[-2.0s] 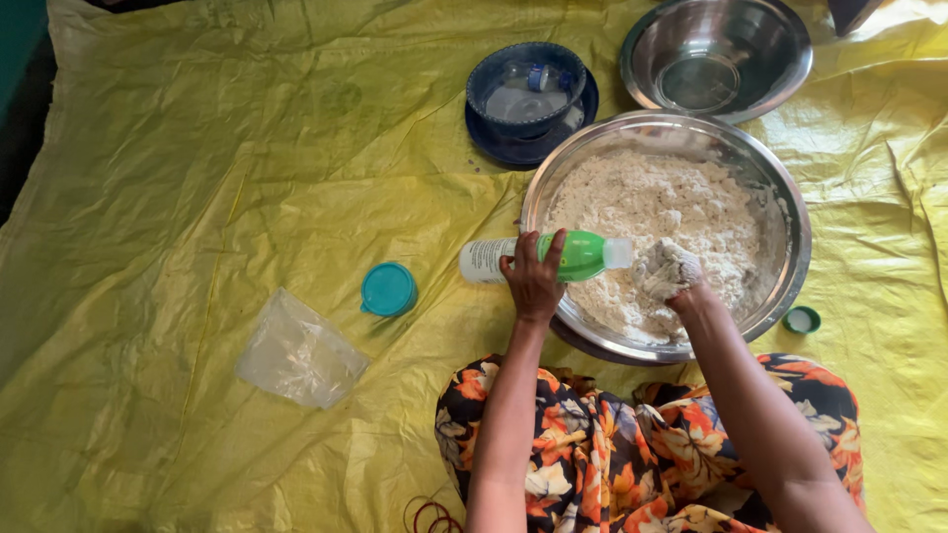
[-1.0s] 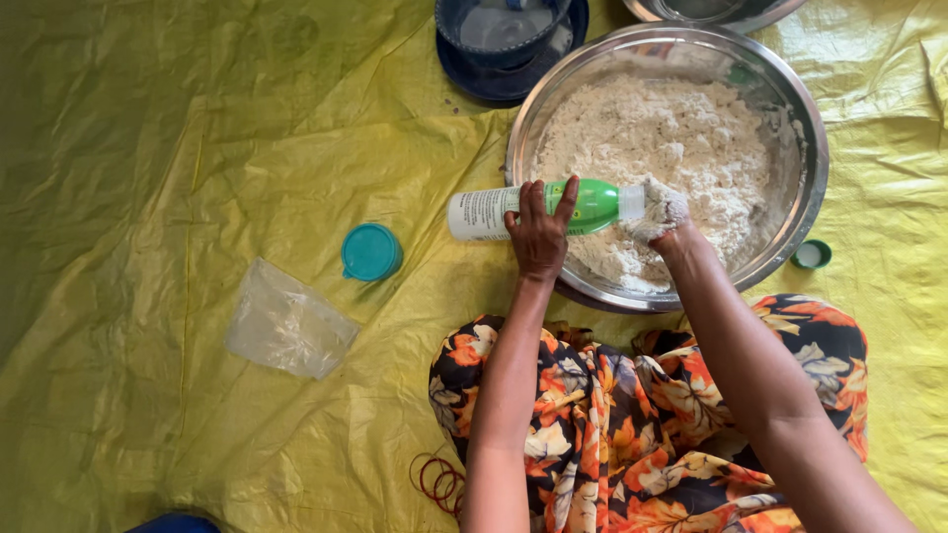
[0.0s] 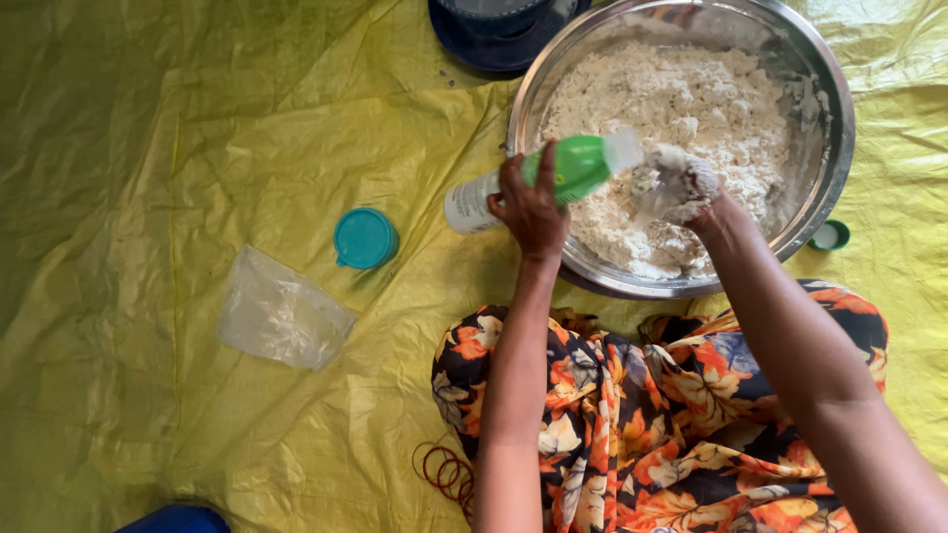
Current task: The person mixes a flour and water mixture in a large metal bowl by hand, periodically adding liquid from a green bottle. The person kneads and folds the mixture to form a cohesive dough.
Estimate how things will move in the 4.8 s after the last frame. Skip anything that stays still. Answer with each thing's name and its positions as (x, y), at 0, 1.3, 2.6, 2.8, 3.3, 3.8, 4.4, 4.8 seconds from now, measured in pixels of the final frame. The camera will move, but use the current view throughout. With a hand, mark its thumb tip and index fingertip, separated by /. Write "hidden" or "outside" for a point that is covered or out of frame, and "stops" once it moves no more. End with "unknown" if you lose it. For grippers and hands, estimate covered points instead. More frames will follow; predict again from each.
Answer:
green and white plastic bottle: (542, 181) (522, 193) (558, 200) (555, 199) (513, 183) (448, 191) (451, 199) (437, 200)
left hand: (559, 188)/(546, 144) (553, 200)/(514, 153) (570, 196)/(594, 167) (573, 194)/(597, 169) (541, 193)/(496, 155) (483, 181)/(417, 185) (497, 197)/(435, 218) (564, 215)/(502, 211)
right hand: (647, 162)/(636, 167) (682, 161)/(669, 166) (666, 172)/(653, 171) (661, 164)/(647, 165) (612, 192)/(605, 197) (755, 131)/(771, 146) (614, 100)/(615, 86) (658, 118)/(647, 128)

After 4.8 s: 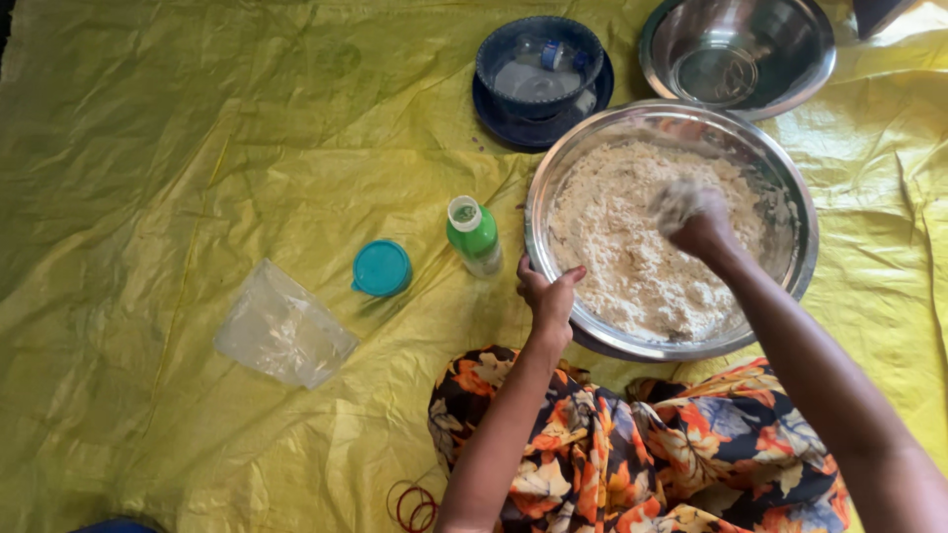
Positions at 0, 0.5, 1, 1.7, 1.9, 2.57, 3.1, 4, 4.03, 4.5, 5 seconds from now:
crumbly flour dough: (656, 240) (652, 243) (641, 255) (634, 266) (640, 255) (645, 257) (649, 250) (647, 261) (648, 261) (656, 278) (673, 257)
left hand: (581, 271)/(522, 261) (549, 284)/(506, 261) (542, 286)/(509, 259) (532, 275)/(497, 246) (533, 268)/(503, 243) (544, 265)/(518, 252) (555, 265)/(532, 260) (560, 261)/(510, 244) (560, 262)/(510, 245) (550, 284)/(526, 258) (543, 270)/(544, 263)
right hand: (669, 205)/(658, 213) (730, 221)/(747, 210) (707, 136)/(697, 140) (624, 228)/(620, 221) (626, 274)/(606, 247) (629, 247)/(631, 235) (645, 238)/(669, 244) (678, 225)/(686, 212) (675, 222)/(681, 213) (630, 202)/(637, 198) (562, 276)/(577, 255)

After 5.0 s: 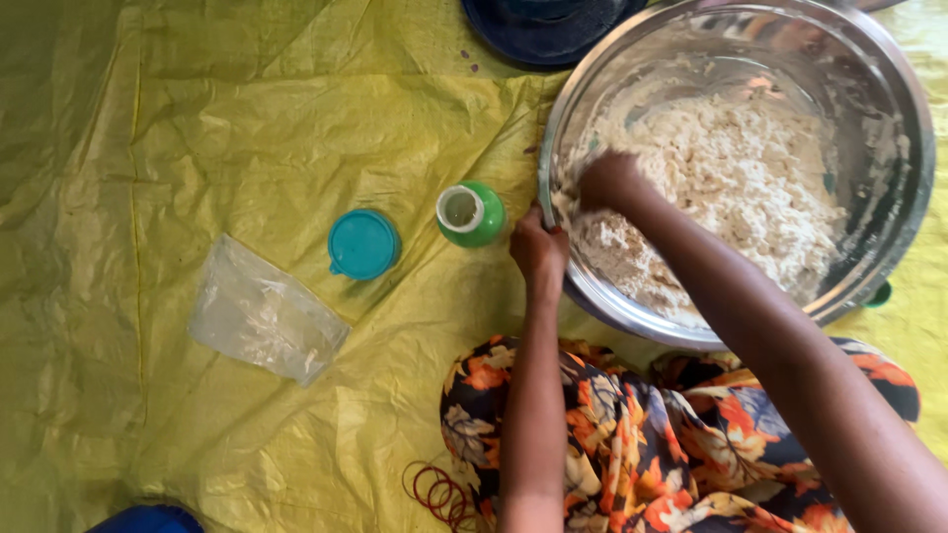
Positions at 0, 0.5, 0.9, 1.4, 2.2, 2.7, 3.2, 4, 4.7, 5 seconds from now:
crumbly flour dough: (711, 195) (693, 199) (681, 203) (681, 197) (689, 196) (682, 196) (685, 204) (701, 195) (692, 179) (688, 181)
left hand: (552, 230)/(553, 218) (544, 230)/(531, 199) (537, 234)/(530, 201) (543, 237)/(516, 207) (565, 235)/(511, 203) (563, 237)/(511, 205) (554, 239)/(519, 217) (550, 236)/(539, 224) (554, 243)/(513, 209) (556, 240)/(513, 208)
right hand: (573, 220)/(592, 187) (652, 245)/(648, 231) (675, 166)/(667, 156) (689, 166)/(700, 166) (754, 159)/(745, 170) (734, 145)/(734, 148) (688, 123)/(716, 95) (601, 266)/(600, 259) (661, 214)/(647, 216) (657, 184)/(649, 145)

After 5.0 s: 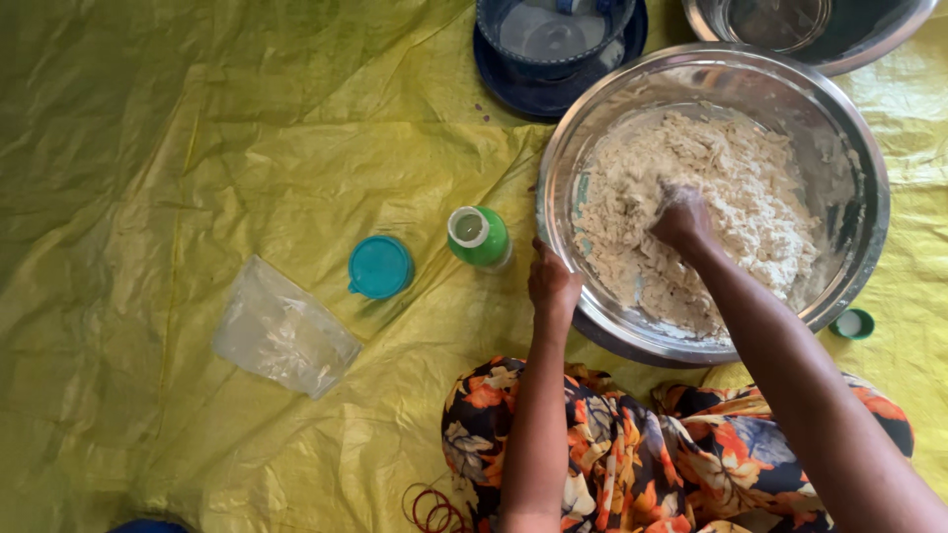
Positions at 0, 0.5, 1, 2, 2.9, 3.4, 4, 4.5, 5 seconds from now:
crumbly flour dough: (696, 218) (714, 222) (718, 227) (705, 227) (698, 218) (696, 223) (701, 215) (706, 222) (694, 223)
left hand: (570, 269)/(529, 238) (578, 270)/(530, 235) (573, 253)/(549, 246) (558, 244)/(544, 248) (554, 251)/(527, 231) (560, 259)/(529, 231) (555, 257)/(526, 230) (560, 259)/(526, 236) (560, 249)/(523, 235)
right hand: (666, 220)/(658, 184) (670, 256)/(675, 257) (644, 296)/(649, 262) (684, 217)/(686, 194) (671, 208)/(664, 203) (684, 171)/(714, 149) (658, 210)/(676, 220) (723, 203)/(706, 201) (692, 213)/(694, 184)

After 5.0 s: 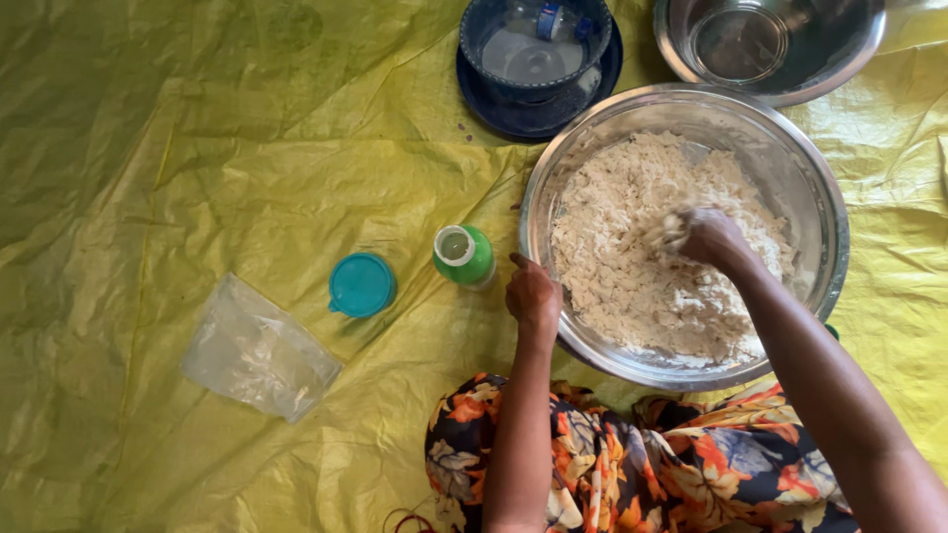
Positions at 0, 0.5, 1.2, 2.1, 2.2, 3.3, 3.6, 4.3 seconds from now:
left hand: (543, 269)/(507, 257) (540, 279)/(517, 267) (544, 276)/(525, 264) (546, 276)/(514, 244) (553, 275)/(519, 242) (548, 288)/(511, 244) (549, 287)/(509, 240) (561, 265)/(505, 241)
right hand: (664, 238)/(665, 211) (722, 212)/(745, 190) (663, 220)/(691, 196) (735, 268)/(739, 270) (706, 252)/(723, 251) (688, 206)/(713, 188) (689, 225)/(713, 205) (680, 222)/(684, 214)

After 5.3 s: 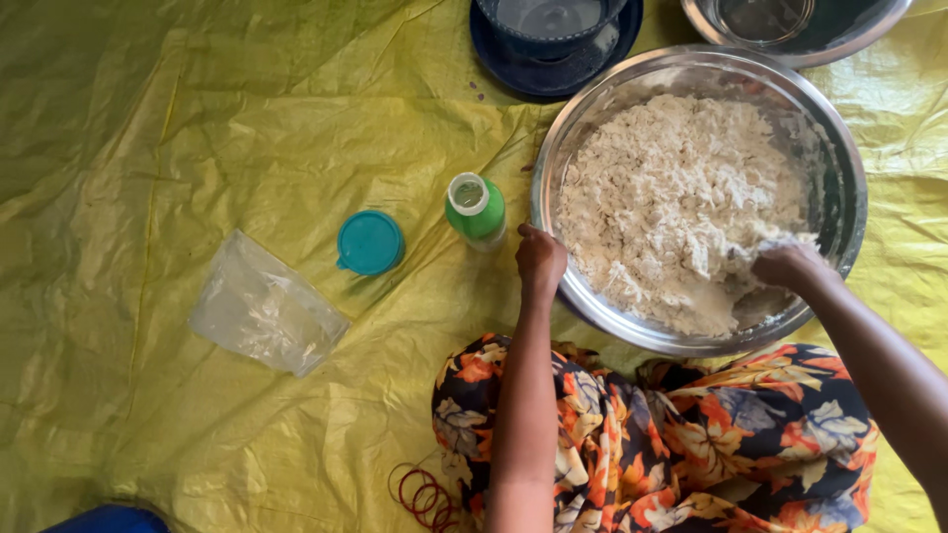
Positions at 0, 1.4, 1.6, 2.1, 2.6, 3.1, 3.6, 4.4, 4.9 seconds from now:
green and white plastic bottle: (476, 210) (476, 210) (476, 210) (476, 210) (476, 210) (476, 210) (476, 210) (476, 210) (508, 222)
crumbly flour dough: (680, 210) (691, 189) (686, 191) (681, 193) (686, 197) (679, 201) (677, 199) (677, 217) (685, 225)
left hand: (551, 237)/(533, 235) (554, 242)/(541, 233) (551, 242)/(539, 236) (547, 243)/(534, 237) (568, 242)/(501, 257) (581, 248)/(536, 251) (553, 258)/(542, 244) (524, 238)/(450, 253) (529, 232)/(482, 207)
right hand: (759, 269)/(761, 262) (602, 209)/(596, 180) (598, 245)/(590, 227) (674, 268)/(660, 260) (704, 223)/(707, 215) (702, 186)/(715, 145) (641, 210)/(647, 170) (713, 243)/(733, 205) (755, 229)/(775, 212)

